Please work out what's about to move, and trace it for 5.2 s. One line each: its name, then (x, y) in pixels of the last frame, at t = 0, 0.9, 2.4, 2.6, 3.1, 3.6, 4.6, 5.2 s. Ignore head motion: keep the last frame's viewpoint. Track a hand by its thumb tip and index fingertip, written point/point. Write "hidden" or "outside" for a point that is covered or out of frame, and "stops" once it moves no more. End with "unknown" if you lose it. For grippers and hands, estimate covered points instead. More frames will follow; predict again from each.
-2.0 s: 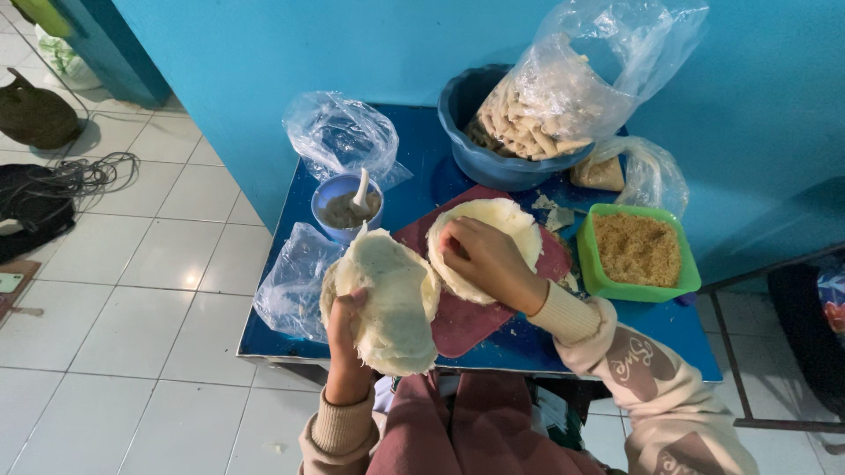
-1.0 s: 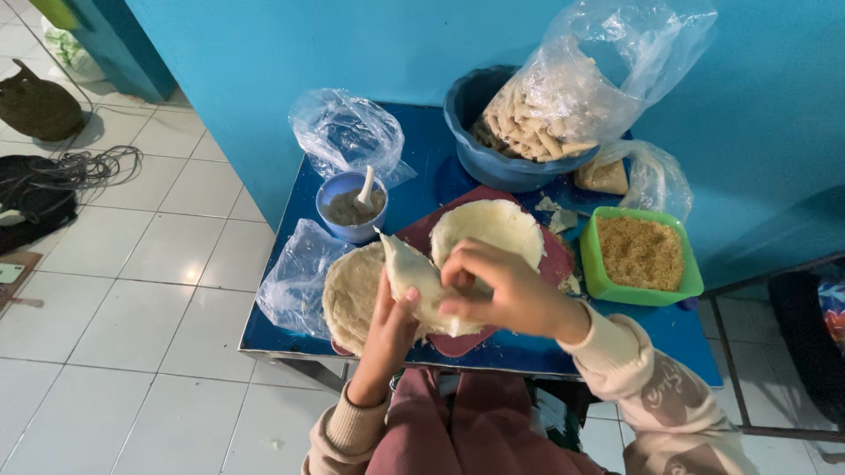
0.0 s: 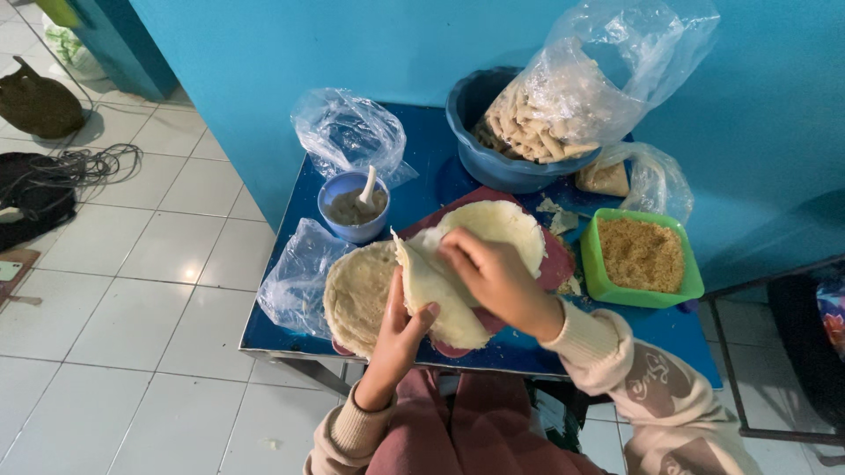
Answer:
bunch of thin pastry wrappers: (430, 296) (385, 307) (385, 302) (385, 303) (384, 303) (392, 298) (427, 273) (436, 291)
thin round pastry wrapper: (441, 259) (481, 239) (485, 253) (487, 252) (487, 252) (487, 240) stops
left hand: (432, 308)/(411, 262) (348, 304)/(363, 274) (348, 295)/(365, 253) (348, 296)/(366, 257) (352, 297)/(369, 263) (362, 302)/(375, 267) (439, 294)/(422, 258) (440, 306)/(422, 268)
right hand: (440, 252)/(441, 244) (507, 188)/(502, 197) (470, 207)/(468, 205) (476, 205)/(475, 204) (479, 205)/(478, 203) (463, 238)/(457, 206) (468, 297)/(464, 288) (471, 297)/(468, 300)

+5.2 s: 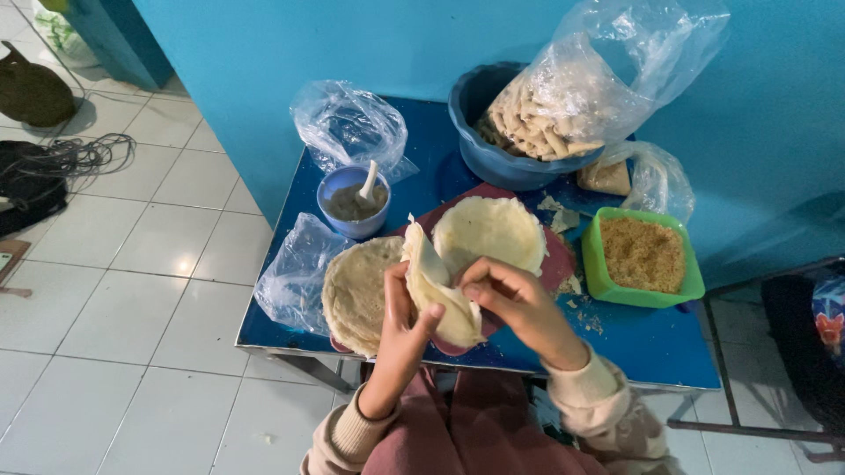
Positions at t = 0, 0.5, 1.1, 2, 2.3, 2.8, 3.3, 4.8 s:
bunch of thin pastry wrappers: (436, 288) (439, 297) (428, 287) (424, 303) (425, 305) (423, 315) (420, 330) (366, 316)
thin round pastry wrapper: hidden hidden hidden (439, 256) (440, 263) (445, 278) (441, 296) (487, 239)
left hand: (440, 303)/(422, 265) (427, 302)/(412, 270) (432, 300)/(412, 265) (427, 316)/(407, 269) (417, 319)/(405, 265) (415, 324)/(404, 276) (397, 297)/(408, 274) (318, 302)/(343, 265)
right hand: (471, 294)/(467, 297) (492, 277)/(481, 279) (473, 311)/(470, 313) (461, 282)/(458, 274) (448, 278)/(461, 270) (443, 281)/(449, 263) (451, 267)/(459, 260) (513, 213)/(522, 197)

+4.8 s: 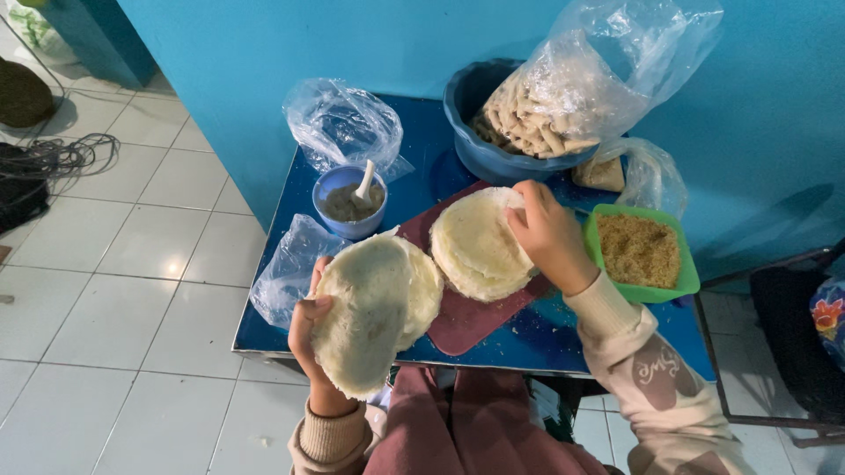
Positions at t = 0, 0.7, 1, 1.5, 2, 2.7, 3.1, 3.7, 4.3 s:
bunch of thin pastry wrappers: (363, 317) (362, 316) (360, 318) (362, 316) (430, 291) (432, 290) (429, 289) (397, 310) (368, 306)
thin round pastry wrapper: hidden hidden hidden hidden hidden hidden (448, 276) (478, 249) (491, 224)
left hand: (314, 304)/(339, 266) (315, 299)/(343, 259) (315, 301)/(335, 276) (327, 302)/(332, 296) (418, 290)/(407, 260) (447, 312)/(407, 269) (445, 319)/(413, 276) (360, 329)/(360, 269) (325, 318)/(341, 255)
right hand: (509, 210)/(517, 195) (458, 257)/(464, 254) (455, 258)/(464, 258) (462, 247)/(458, 243) (456, 263)/(449, 238) (461, 303)/(457, 294) (439, 300)/(447, 277) (500, 207)/(512, 201) (508, 169)/(517, 177)

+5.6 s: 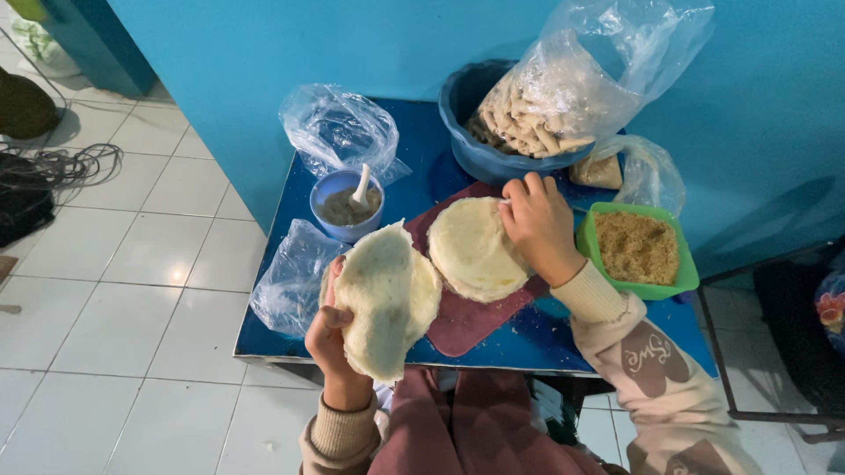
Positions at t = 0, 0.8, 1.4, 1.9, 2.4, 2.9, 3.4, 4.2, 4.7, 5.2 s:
bunch of thin pastry wrappers: (376, 303) (431, 295) (436, 300) (428, 301) (430, 298) (443, 308) (449, 309) (442, 314) (444, 306) (448, 317)
left hand: (339, 314)/(348, 257) (436, 311)/(409, 272) (428, 317)/(408, 275) (435, 313)/(408, 280) (444, 314)/(410, 295) (452, 322)/(415, 295) (446, 328)/(419, 296) (443, 318)/(427, 274) (431, 321)/(410, 273) (430, 325)/(442, 285)
right hand: (501, 204)/(506, 198) (454, 294)/(457, 286) (456, 285)/(452, 285) (447, 316)/(450, 304) (460, 312)/(462, 303) (477, 293)/(477, 289) (470, 295)/(481, 288) (437, 309)/(436, 298) (472, 260)/(468, 255) (443, 277)/(452, 271)

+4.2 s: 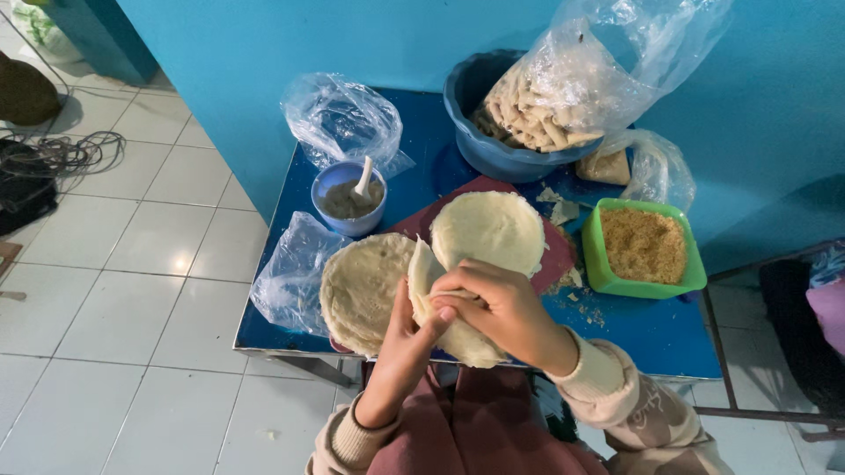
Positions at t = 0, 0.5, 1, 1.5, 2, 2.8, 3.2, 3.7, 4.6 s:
bunch of thin pastry wrappers: (444, 309) (446, 301) (450, 312) (447, 306) (434, 322) (386, 310) stops
thin round pastry wrapper: hidden (470, 295) (465, 302) (462, 291) (483, 254) (491, 231) (487, 238) stops
left hand: (445, 313)/(429, 269) (432, 315)/(412, 267) (432, 319)/(444, 279) (429, 313)/(420, 274) (387, 330)/(409, 288) (334, 308)/(360, 274) (338, 307)/(362, 273) (341, 304)/(364, 271) (344, 302)/(365, 266)
right hand: (439, 304)/(438, 293) (475, 256)/(472, 250) (445, 272)/(455, 266) (471, 240)/(479, 239) (523, 192)/(531, 198) (508, 184)/(510, 193) (512, 202)/(518, 195) (480, 266)/(487, 254) (478, 277)/(476, 268)

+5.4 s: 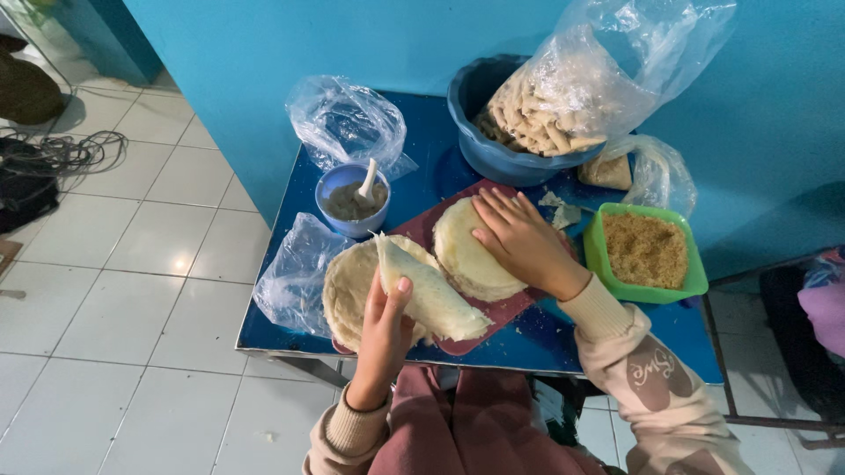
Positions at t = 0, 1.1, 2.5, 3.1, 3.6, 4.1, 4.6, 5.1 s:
bunch of thin pastry wrappers: (425, 290) (436, 287) (370, 292) (376, 289) (395, 278) (428, 263) (425, 263) (442, 280)
thin round pastry wrapper: hidden (455, 276) (488, 224) (485, 241) (485, 243) (491, 232) stops
left hand: (404, 277)/(401, 246) (438, 296)/(434, 272) (333, 301)/(351, 272) (342, 289)/(357, 250) (376, 292)/(378, 249) (431, 290)/(423, 258) (442, 291)/(426, 260) (438, 294)/(430, 261)
right hand: (476, 236)/(475, 202) (444, 295)/(451, 265) (524, 169)/(516, 182) (510, 201)/(515, 198) (511, 208)/(516, 184) (459, 292)/(459, 271) (451, 307)/(458, 280) (469, 254)/(463, 262)

